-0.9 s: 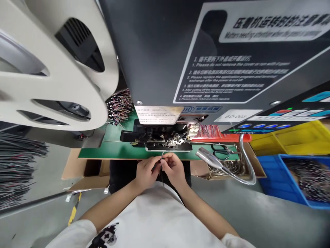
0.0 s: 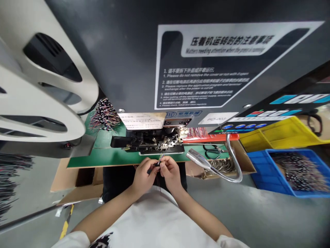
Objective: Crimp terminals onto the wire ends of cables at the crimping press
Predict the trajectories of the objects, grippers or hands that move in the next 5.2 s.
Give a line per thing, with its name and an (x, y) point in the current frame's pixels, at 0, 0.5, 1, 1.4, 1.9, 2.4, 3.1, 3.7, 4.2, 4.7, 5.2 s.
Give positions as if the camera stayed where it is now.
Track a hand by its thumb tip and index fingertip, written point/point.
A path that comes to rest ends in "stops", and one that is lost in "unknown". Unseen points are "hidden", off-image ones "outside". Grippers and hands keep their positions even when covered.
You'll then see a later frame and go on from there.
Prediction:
short black cable with colored wire ends: (158, 165) (160, 176) (164, 162) (163, 160) (162, 159) stops
left hand: (157, 166)/(158, 164) (163, 178)/(162, 178) (167, 163)/(165, 161) (165, 162)/(165, 159) (164, 159)/(164, 157) stops
right hand: (161, 162)/(160, 163) (164, 178)/(164, 178) (168, 155)/(166, 157) (166, 154)/(167, 152) stops

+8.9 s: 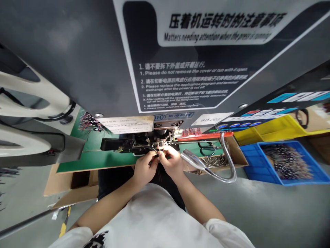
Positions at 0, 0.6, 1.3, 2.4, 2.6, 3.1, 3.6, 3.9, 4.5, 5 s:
right hand: (160, 152)/(157, 150) (160, 153)/(159, 154) (161, 154)/(157, 151) (161, 153)/(158, 150) (161, 152)/(158, 149) (159, 153)/(160, 153) (162, 153)/(162, 156) (161, 152)/(160, 155) (160, 155)/(157, 152) (160, 152)/(157, 150)

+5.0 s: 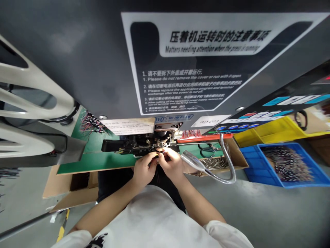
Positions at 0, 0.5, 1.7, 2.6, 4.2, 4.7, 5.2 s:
left hand: (156, 158)/(159, 155) (156, 159)/(159, 156) (157, 159)/(160, 156) (157, 158)/(159, 155) (123, 179)/(126, 177) unknown

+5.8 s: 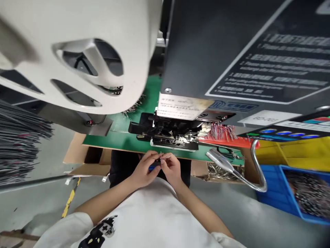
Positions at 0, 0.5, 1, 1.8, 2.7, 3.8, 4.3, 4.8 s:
short black cable with colored wire ends: (158, 161) (165, 160) (163, 164) (165, 161) (174, 156) (174, 150) stops
left hand: (160, 165)/(163, 156) (164, 159)/(165, 161) (162, 161)/(163, 165) (168, 165)/(169, 167) (174, 159)/(175, 160) (176, 152)/(178, 152) (176, 151)/(179, 149) (178, 153)/(181, 152)
right hand: (160, 160)/(161, 162) (164, 161)/(168, 163) (165, 160)/(167, 163) (167, 160)/(170, 163) (177, 154)/(179, 157) (180, 146)/(179, 144) (181, 145)/(180, 143) (180, 145)/(181, 147)

